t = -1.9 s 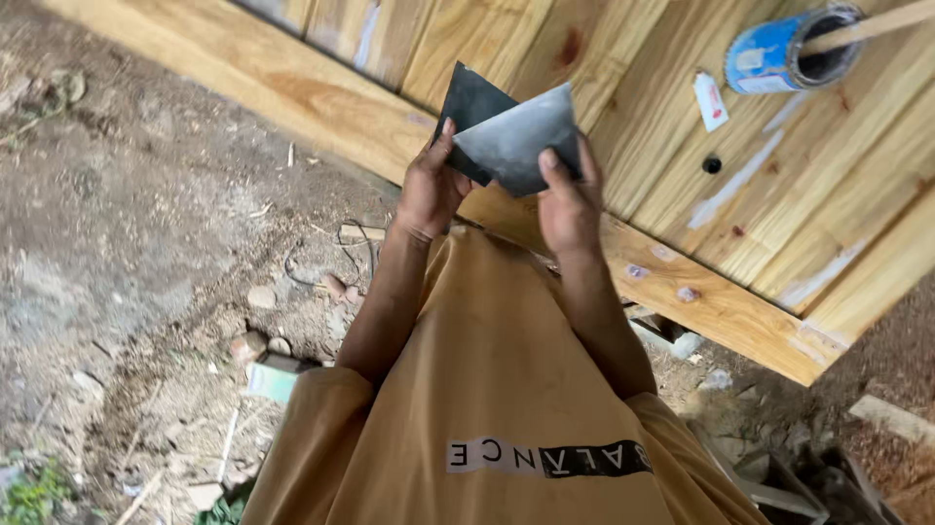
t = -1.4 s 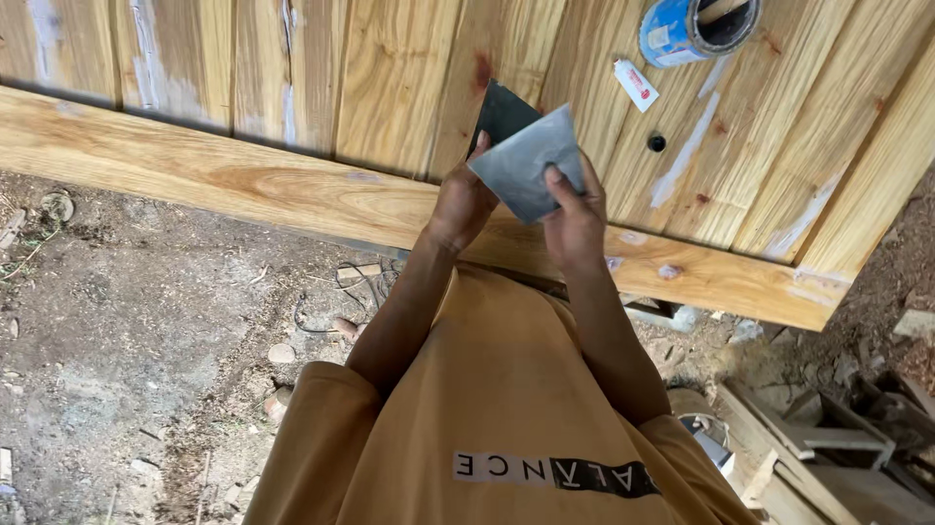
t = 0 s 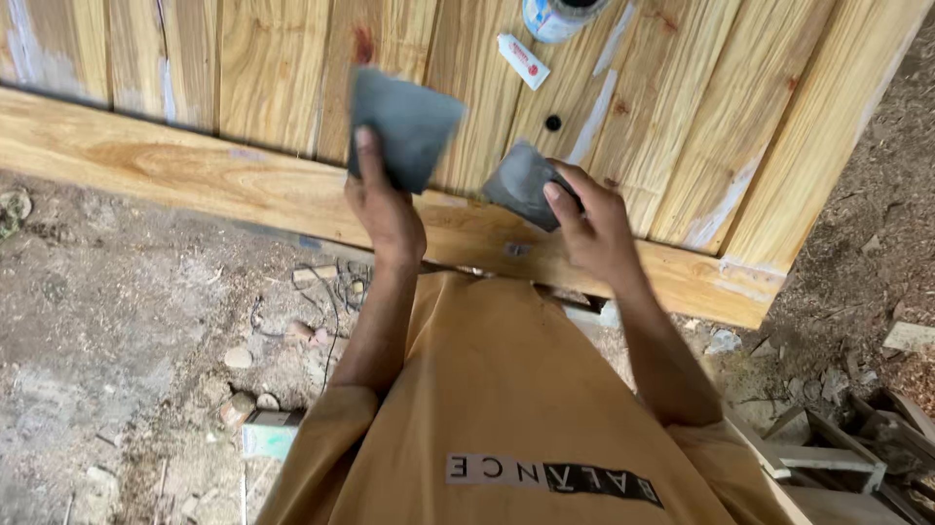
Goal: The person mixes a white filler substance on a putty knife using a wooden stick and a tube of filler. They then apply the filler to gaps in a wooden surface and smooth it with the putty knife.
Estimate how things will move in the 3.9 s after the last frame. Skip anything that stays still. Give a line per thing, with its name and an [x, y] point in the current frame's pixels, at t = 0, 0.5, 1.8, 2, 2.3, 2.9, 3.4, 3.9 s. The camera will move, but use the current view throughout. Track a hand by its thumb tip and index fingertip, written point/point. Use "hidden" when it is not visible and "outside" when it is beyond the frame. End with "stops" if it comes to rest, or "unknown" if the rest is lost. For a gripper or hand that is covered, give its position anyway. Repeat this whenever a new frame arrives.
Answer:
dark metal scraper plate (mixing palette): [402, 128] [476, 111] [549, 57] [564, 46] [543, 39] [519, 85] [506, 103] [465, 136]
grey metal scraper blade (putty knife): [529, 185] [432, 200] [495, 129] [496, 126] [485, 140] [468, 162] [451, 183] [423, 216]
flat wooden stick: [545, 94] [545, 94] outside outside [657, 33] [629, 74] [618, 53] hidden
left hand: [392, 141]/[417, 134] [443, 105]/[455, 151] [532, 22]/[544, 42] [542, 7]/[555, 36] outside/[527, 49] [490, 43]/[503, 89] [475, 71]/[493, 103] [432, 116]/[452, 139]
right hand: [541, 192]/[533, 169] outside [835, 94]/[840, 97] [823, 116]/[820, 123] [699, 156]/[699, 130] [706, 161]/[684, 134] [726, 142]/[693, 118] unknown

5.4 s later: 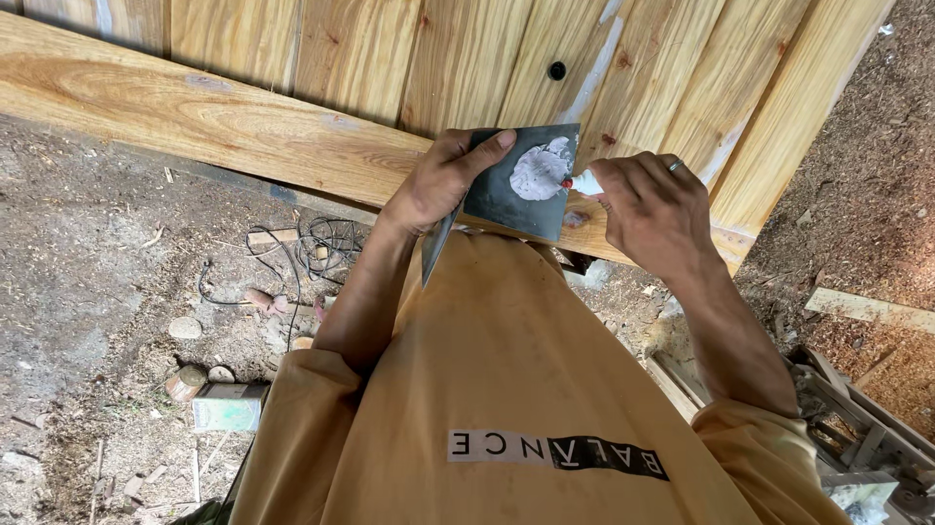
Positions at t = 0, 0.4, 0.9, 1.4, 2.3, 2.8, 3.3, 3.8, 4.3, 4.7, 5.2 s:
dark metal scraper plate (mixing palette): [523, 179] [527, 185] [480, 167] [439, 92] [512, 140] [499, 136] [521, 138] [481, 156] [475, 162] [474, 157] [450, 153]
grey metal scraper blade (putty knife): [438, 244] [451, 251] [411, 257] [505, 211] [556, 172] [553, 134] [574, 121] [555, 152] [572, 120] [539, 164] [487, 162]
small white tube with red label: [589, 182] [588, 185] [615, 118] [700, 55] stops
left hand: [508, 137]/[518, 163] [508, 146]/[526, 164] [440, 133]/[467, 145] [395, 119]/[436, 130] [499, 136]/[510, 104] [472, 109]/[489, 100] [492, 117]/[515, 109] [429, 142]/[470, 110] [398, 158]/[439, 122] [466, 187]/[456, 127] [429, 158]/[444, 110]
right hand: [619, 185]/[601, 166] [621, 188]/[606, 168] [602, 123]/[614, 115] [508, 224]/[501, 192] [563, 173]/[537, 152] [564, 159]/[545, 145] [582, 161]/[553, 149] [574, 170]/[543, 160] [593, 148]/[557, 129] [587, 163]/[553, 89] [526, 189]/[478, 177]

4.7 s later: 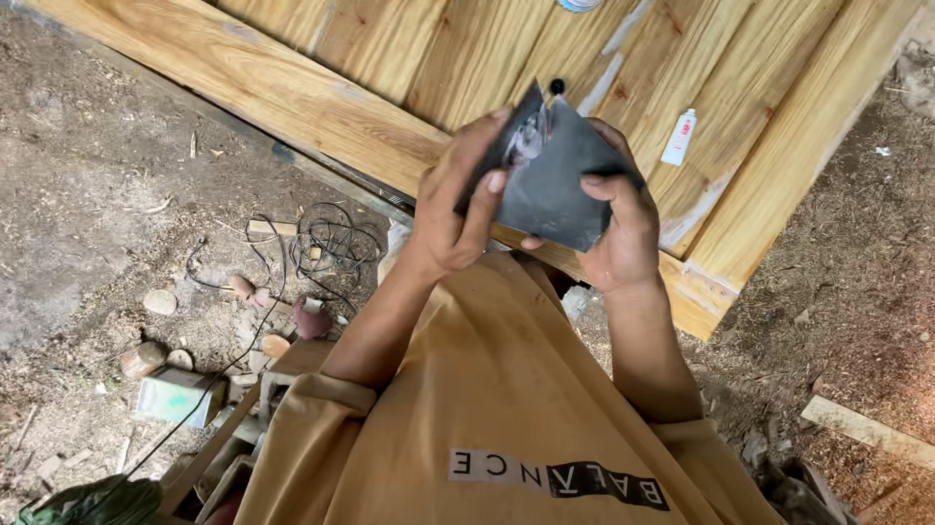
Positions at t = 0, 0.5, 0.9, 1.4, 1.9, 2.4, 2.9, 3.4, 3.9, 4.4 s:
dark metal scraper plate (mixing palette): [508, 146] [485, 149] [414, 123] [399, 119] [326, 30] outside outside outside outside [327, 23]
grey metal scraper blade (putty knife): [558, 178] [515, 164] [477, 112] [430, 81] [402, 8] [394, 14] outside outside outside outside
left hand: [495, 170]/[501, 116] [468, 144]/[489, 114] [394, 102]/[422, 92] [360, 80]/[392, 65] [264, 20]/outside outside outside outside outside outside
right hand: [600, 182]/[583, 121] [541, 198]/[504, 173] [506, 162]/[457, 139] [447, 101]/[398, 90] [411, 31]/[378, 5] [429, 18]/outside outside [420, 10]/outside outside outside

